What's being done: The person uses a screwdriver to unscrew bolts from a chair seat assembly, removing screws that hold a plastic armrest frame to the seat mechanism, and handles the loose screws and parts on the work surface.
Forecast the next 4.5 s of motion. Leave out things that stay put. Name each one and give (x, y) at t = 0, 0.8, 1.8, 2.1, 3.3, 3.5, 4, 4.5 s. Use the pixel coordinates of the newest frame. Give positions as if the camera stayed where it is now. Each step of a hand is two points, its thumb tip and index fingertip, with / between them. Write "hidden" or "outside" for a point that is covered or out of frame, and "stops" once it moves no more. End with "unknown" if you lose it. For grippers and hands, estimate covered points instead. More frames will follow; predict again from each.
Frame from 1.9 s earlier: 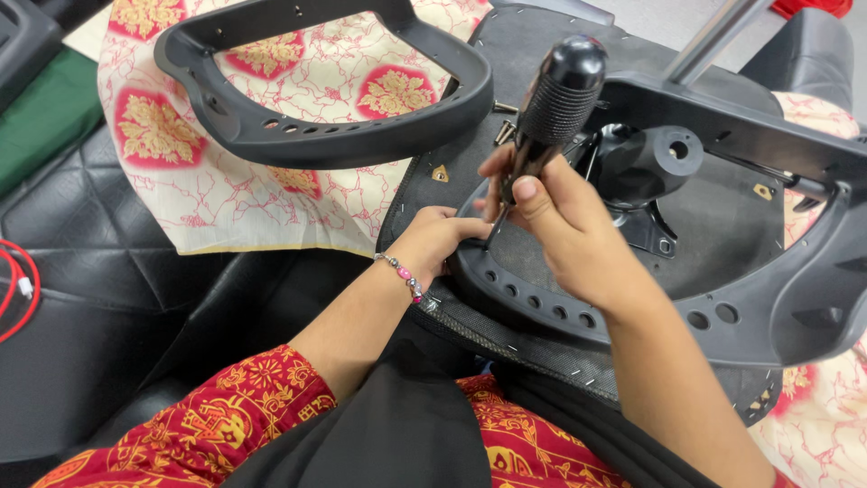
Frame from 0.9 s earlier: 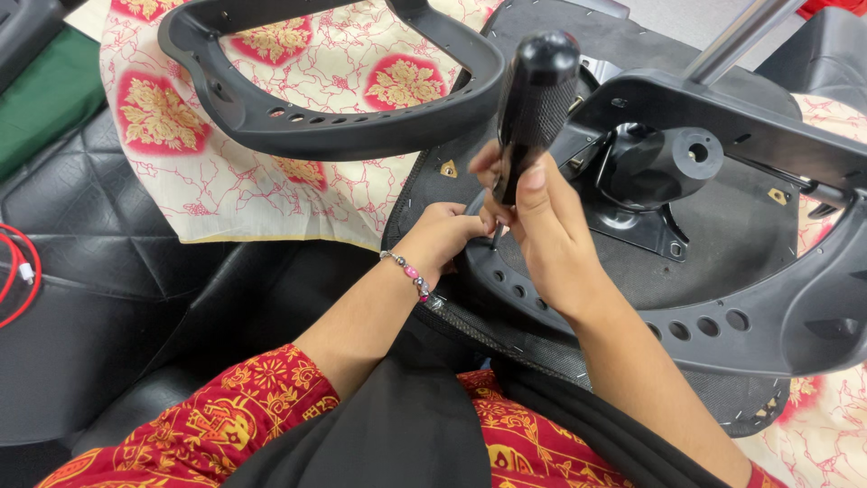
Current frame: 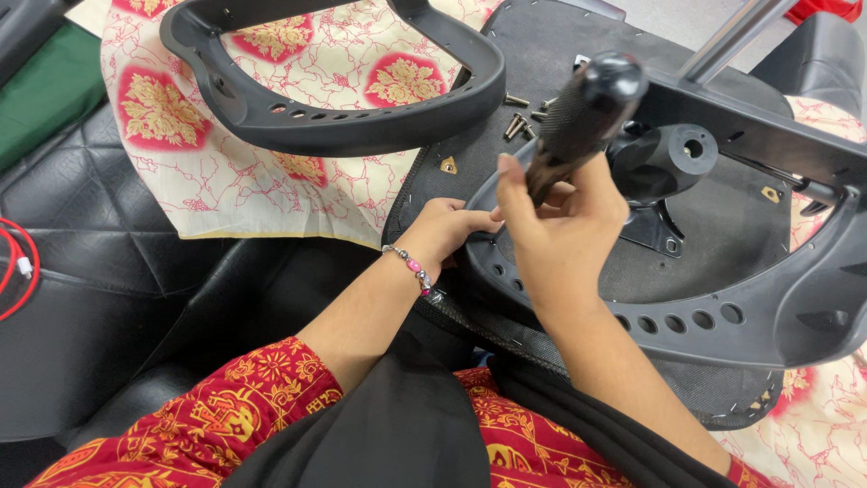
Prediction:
black-handled screwdriver: (564, 146) (562, 132) (561, 130) (568, 121) (600, 150) (577, 128) (574, 136) (561, 143)
right hand: (505, 162)/(530, 152) (526, 177)/(520, 156) (515, 169)/(540, 165) (520, 180)/(528, 142) (503, 188)/(510, 219) (499, 181)/(507, 224) (519, 127)/(516, 194) (496, 189)/(473, 165)

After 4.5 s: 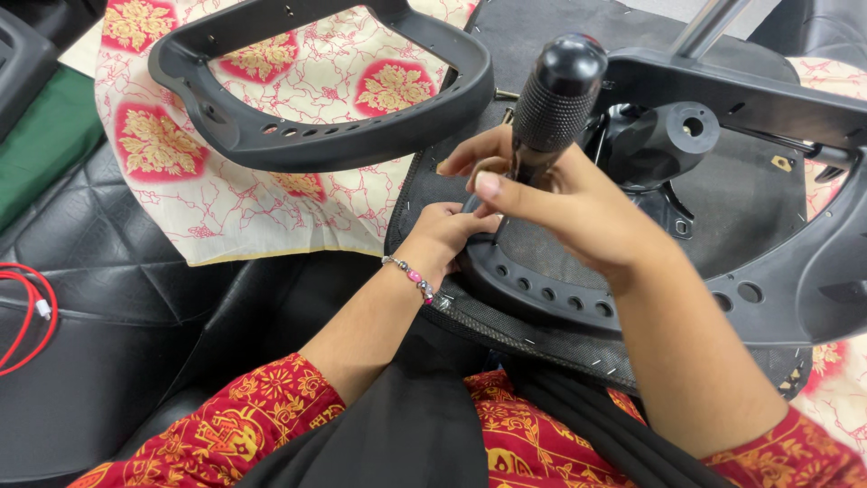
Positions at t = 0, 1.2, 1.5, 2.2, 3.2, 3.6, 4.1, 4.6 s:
black-handled screwdriver: (545, 133) (561, 128) (533, 126) (530, 134) (566, 140) (450, 169) (536, 128) (509, 129)
left hand: (497, 217)/(490, 221) (499, 224)/(492, 228) (499, 221)/(498, 219) (507, 200)/(526, 187) (502, 221)/(497, 226) (495, 180)/(505, 170) (501, 198)/(505, 180) (495, 217)/(495, 223)
right hand: (481, 186)/(459, 164) (508, 112)/(500, 133) (459, 152)/(459, 152) (484, 231)/(451, 239) (503, 130)/(494, 139) (429, 216)/(418, 212) (467, 210)/(440, 207) (443, 159)/(434, 153)

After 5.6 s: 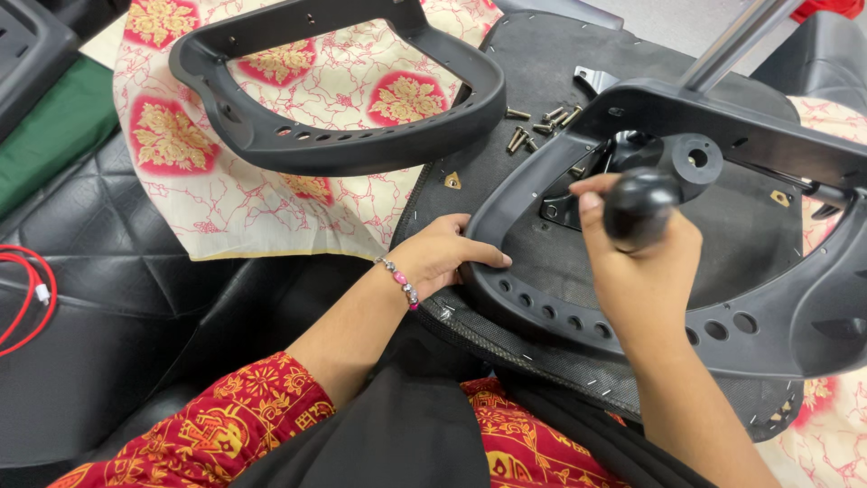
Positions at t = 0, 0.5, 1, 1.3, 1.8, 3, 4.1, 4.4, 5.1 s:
black-handled screwdriver: (637, 217) (578, 252) (636, 264) (660, 285) (667, 279) (674, 266) (784, 250) (764, 257) (767, 254)
black plastic armrest frame: (691, 340) (685, 336) (687, 328) (675, 325) (673, 326) (653, 302) stops
left hand: (505, 260)/(502, 237) (496, 251)/(496, 237) (500, 223)/(494, 232) (500, 216)/(463, 203) (561, 247)/(547, 234) (586, 271)/(586, 254) (493, 160)/(496, 166) (479, 149)/(491, 159) (562, 225)/(547, 220)
right hand: (582, 193)/(581, 191) (555, 264)/(567, 247) (626, 279)/(634, 251) (657, 295)/(652, 263) (658, 289)/(667, 258) (662, 274)/(680, 253) (820, 249)/(747, 232) (823, 245)/(729, 260) (793, 237)/(721, 247)

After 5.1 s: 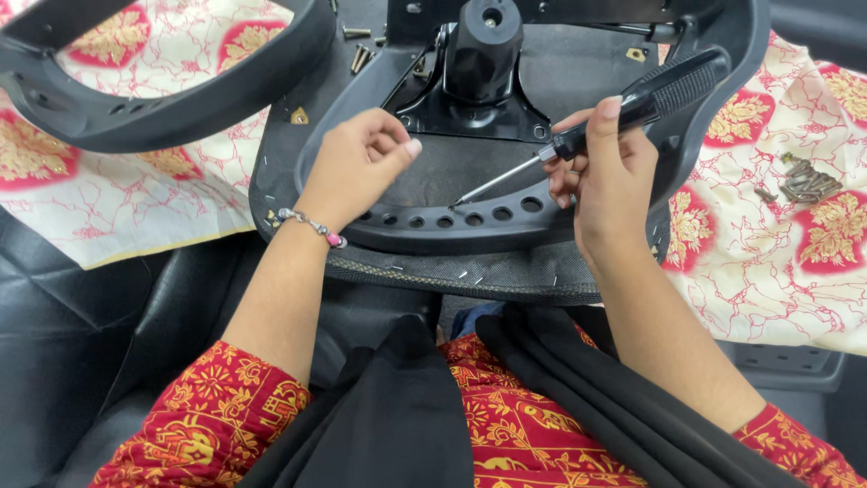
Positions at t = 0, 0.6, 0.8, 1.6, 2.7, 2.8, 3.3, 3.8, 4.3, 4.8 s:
black-handled screwdriver: (603, 126) (666, 127) (671, 126) (683, 130) outside outside (751, 105) (718, 145) (717, 143) (649, 148)
black plastic armrest frame: (532, 210) (546, 208) (545, 207) (553, 205) (555, 215) stops
left hand: (414, 147)/(402, 146) (453, 203)/(448, 205) (454, 215)/(446, 214) (476, 205)/(453, 218) (466, 75)/(467, 81) (480, 52)/(477, 58) (537, 17)/(528, 8) (527, 30)/(522, 18) (527, 26)/(510, 13) (478, 88)/(466, 85)
right hand: (615, 99)/(566, 131) (644, 103)/(629, 123) (657, 107)/(636, 125) (655, 106)/(651, 85) outside outside (737, 83)/(709, 78) (695, 124)/(674, 121) (684, 129)/(665, 121) (582, 140)/(606, 125)

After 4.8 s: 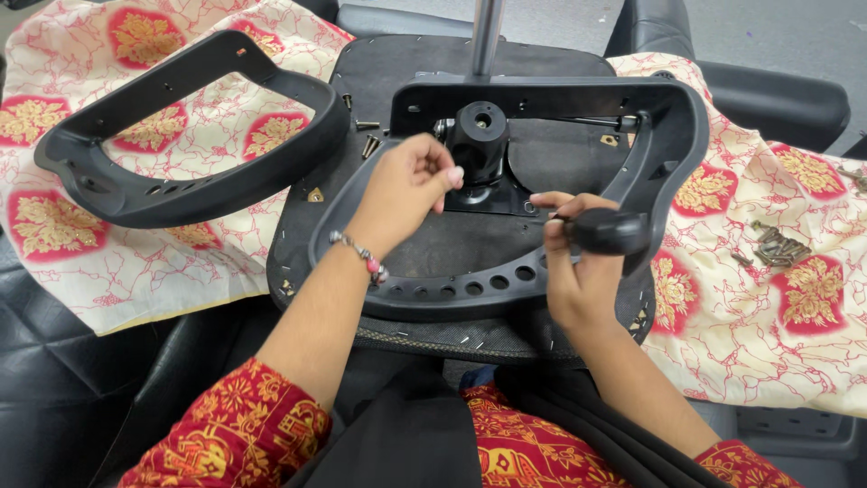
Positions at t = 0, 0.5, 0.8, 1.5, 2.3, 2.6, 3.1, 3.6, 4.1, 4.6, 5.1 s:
black-handled screwdriver: (591, 230) (507, 219) (504, 227) (518, 221) (506, 224) stops
left hand: (460, 173)/(450, 171) (425, 218)/(411, 209) (444, 234)/(434, 223) (473, 217)/(463, 213) (480, 210)/(481, 220) (501, 278)/(493, 275) (503, 277)/(488, 290) (506, 276)/(494, 286) (503, 295)/(498, 283) (480, 274)/(498, 268) (475, 257)/(489, 261)
right hand: (547, 217)/(566, 205) (509, 233)/(515, 214) (508, 241)/(517, 220) (499, 227)/(504, 205) (494, 228)/(498, 224) (517, 209)/(521, 209) (504, 228)/(512, 226) (508, 256)/(515, 250) (504, 269)/(502, 259) (527, 250)/(527, 241) (559, 243)/(560, 231)

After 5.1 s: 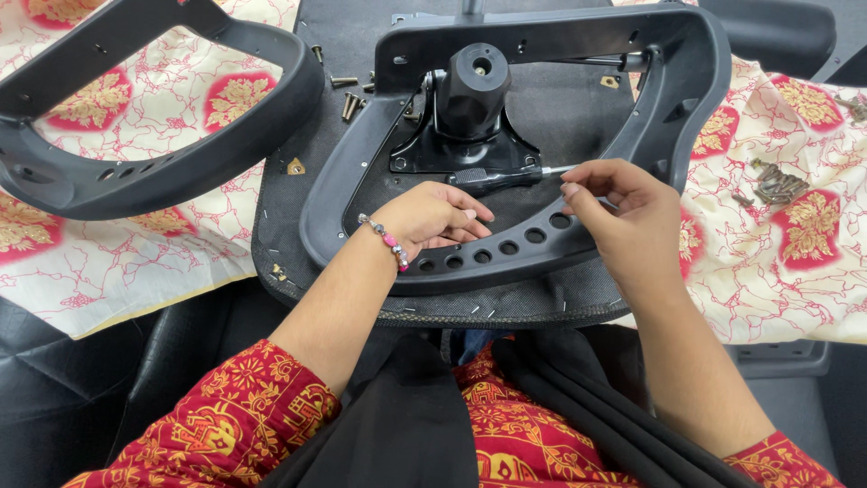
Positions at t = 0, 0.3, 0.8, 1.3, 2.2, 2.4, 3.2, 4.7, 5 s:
black-handled screwdriver: (522, 176) (522, 176) (522, 176) (522, 176) (522, 176) (522, 176) (522, 176) (501, 177) (485, 162)
left hand: (473, 215)/(487, 218) (456, 248)/(457, 247) (443, 258)/(451, 250) (438, 255)/(452, 256) (435, 253)/(441, 258) (438, 250)/(445, 256) (437, 249)/(447, 254) (447, 253)/(461, 243) (447, 251)/(467, 240)
right hand: (566, 190)/(566, 177) (537, 208)/(535, 200) (463, 237)/(458, 226) (449, 249)/(455, 234) (445, 244)/(452, 237) (444, 244)/(451, 238) (453, 247)/(456, 241) (510, 193)/(504, 163) (492, 175)/(492, 152)

